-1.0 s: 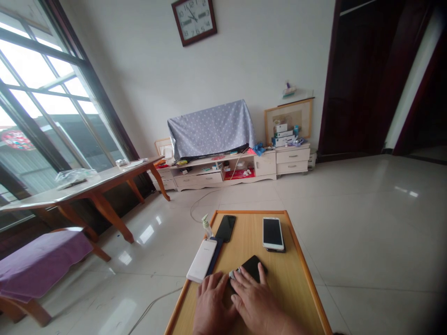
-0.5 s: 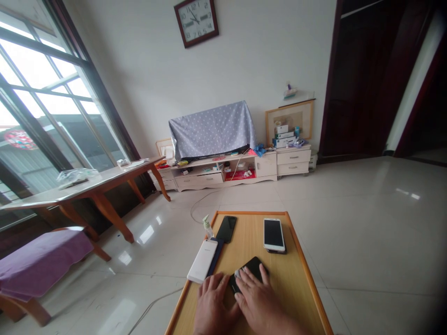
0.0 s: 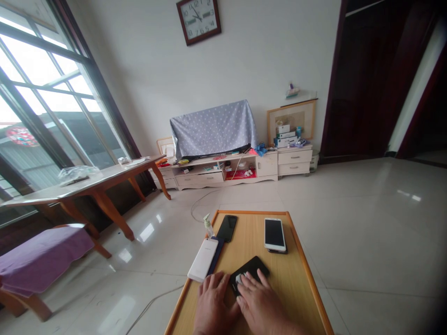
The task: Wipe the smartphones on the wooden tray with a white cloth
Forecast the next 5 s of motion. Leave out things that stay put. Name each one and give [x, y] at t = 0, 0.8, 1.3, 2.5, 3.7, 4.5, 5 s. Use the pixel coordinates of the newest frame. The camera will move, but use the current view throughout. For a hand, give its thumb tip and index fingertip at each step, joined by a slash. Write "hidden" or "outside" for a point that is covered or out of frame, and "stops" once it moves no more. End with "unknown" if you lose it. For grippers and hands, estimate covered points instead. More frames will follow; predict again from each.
white cloth: [240, 278] [257, 269] [259, 268] [258, 270] [246, 277] [249, 267] [250, 267]
right hand: [240, 296]/[235, 284] [256, 280]/[251, 273] [257, 279]/[253, 272] [256, 282]/[253, 273] [245, 294]/[241, 280] [250, 282]/[243, 271] [253, 282]/[246, 271]

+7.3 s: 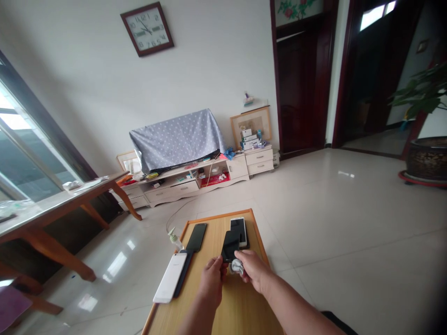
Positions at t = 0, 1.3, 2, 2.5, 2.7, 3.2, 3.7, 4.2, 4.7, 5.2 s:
white cloth: [237, 267] [238, 256] [221, 282] [220, 283] [221, 282] [220, 284] [219, 285] [220, 284] [219, 289] [219, 290]
black smartphone: [230, 246] [237, 230] [232, 234] stops
pale pinkish-white smartphone: [170, 276] [170, 276] [172, 275] [169, 276] [169, 276] [183, 281] [183, 282] [178, 283] stops
left hand: [224, 255]/[222, 262] [234, 241]/[229, 238] [176, 278]/[163, 272] [173, 282]/[162, 278] [173, 282]/[162, 278] [189, 290]/[181, 279] [195, 292]/[188, 284] [197, 289]/[188, 281] [176, 280]/[169, 283] [173, 274]/[169, 277]
right hand: [234, 253]/[236, 261] [236, 245]/[235, 250] [219, 269]/[224, 275] [217, 270]/[223, 276] [218, 270]/[223, 276] [217, 269]/[222, 277] [216, 270]/[221, 278] [218, 270]/[222, 278] [216, 276]/[221, 283] [216, 278]/[219, 286]

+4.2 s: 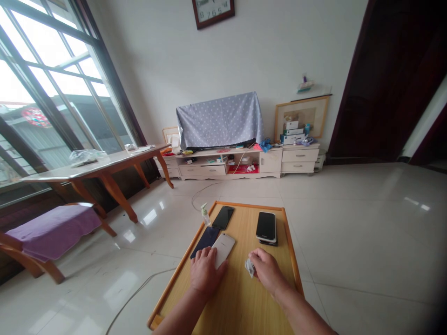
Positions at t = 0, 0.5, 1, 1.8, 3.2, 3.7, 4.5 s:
white cloth: [249, 266] [248, 271] [248, 272] [251, 273] [246, 294] [244, 295] hidden
pale pinkish-white smartphone: [220, 251] [224, 253] [224, 253] [224, 253] [225, 254] [214, 248] [201, 246]
red smartphone with dark screen: [205, 242] [206, 241] [205, 244] [236, 252] [245, 270] [245, 269] [242, 266]
left hand: [225, 262]/[217, 251] [206, 247]/[199, 246] [203, 241]/[199, 242] [227, 262]/[231, 258] [227, 254]/[224, 250] [221, 252]/[216, 247] [242, 287]/[232, 256]
right hand: [249, 253]/[252, 262] [247, 258]/[250, 266] [247, 260]/[248, 268] [249, 252]/[248, 260] [253, 257]/[258, 272] [253, 257]/[257, 271] [248, 257]/[252, 273]

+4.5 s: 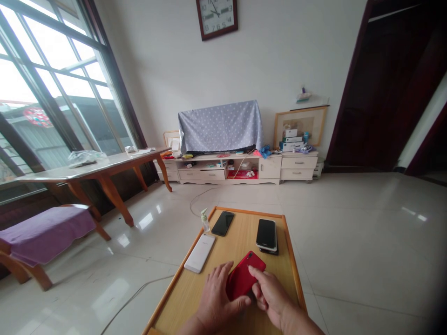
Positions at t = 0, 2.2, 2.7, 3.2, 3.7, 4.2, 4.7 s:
white cloth: hidden hidden hidden [242, 303] [247, 302] [232, 290] [221, 281]
red smartphone with dark screen: [244, 276] [216, 286] [219, 285] [222, 285] [225, 292] [224, 288] [224, 285]
left hand: [244, 299]/[233, 264] [205, 305]/[211, 275] unknown

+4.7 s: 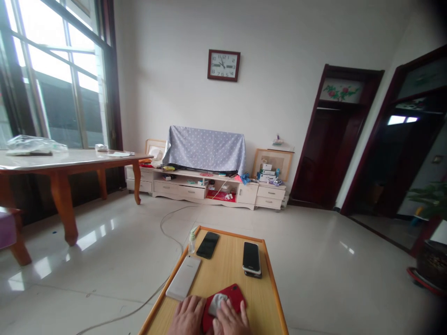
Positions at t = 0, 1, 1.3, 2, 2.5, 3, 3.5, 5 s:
white cloth: [218, 303] [209, 301] [221, 290] [208, 289] [226, 282] [204, 300] [227, 296] [226, 285]
red smartphone with dark screen: [223, 305] [223, 303] [217, 306] [221, 302] [216, 308] [220, 305] [216, 310] [216, 308]
left hand: [206, 329]/[209, 305] [205, 326]/[207, 296] [205, 329]/[205, 294] [207, 325]/[207, 293] [205, 332]/[203, 293] [203, 322]/[203, 296] [208, 332]/[206, 311] [209, 330]/[209, 309]
right hand: [216, 319]/[214, 311] [205, 319]/[203, 305] [216, 304]/[215, 294] [205, 301]/[203, 292] [224, 292]/[223, 285] [198, 320]/[194, 305] [224, 313]/[223, 301] [222, 295]/[222, 288]

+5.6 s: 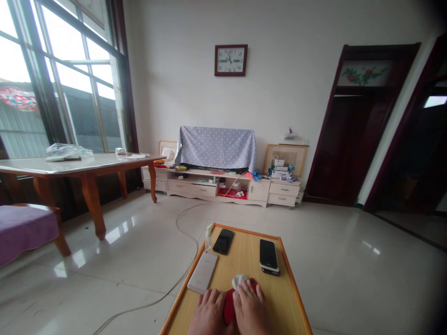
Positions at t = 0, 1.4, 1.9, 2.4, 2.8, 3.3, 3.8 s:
white cloth: [240, 282] [247, 279] [248, 283] [240, 292] [231, 300] [236, 298] [232, 299]
left hand: [232, 319]/[229, 302] [231, 321]/[225, 289] [231, 321]/[226, 290] [230, 319]/[225, 291] [229, 319]/[227, 295] [230, 315]/[227, 296] [229, 315]/[228, 299]
right hand: [235, 294]/[235, 284] [245, 289]/[242, 281] [247, 295]/[244, 286] [241, 304]/[236, 296] [230, 313]/[226, 307] [233, 312]/[231, 306] [230, 312]/[227, 303]

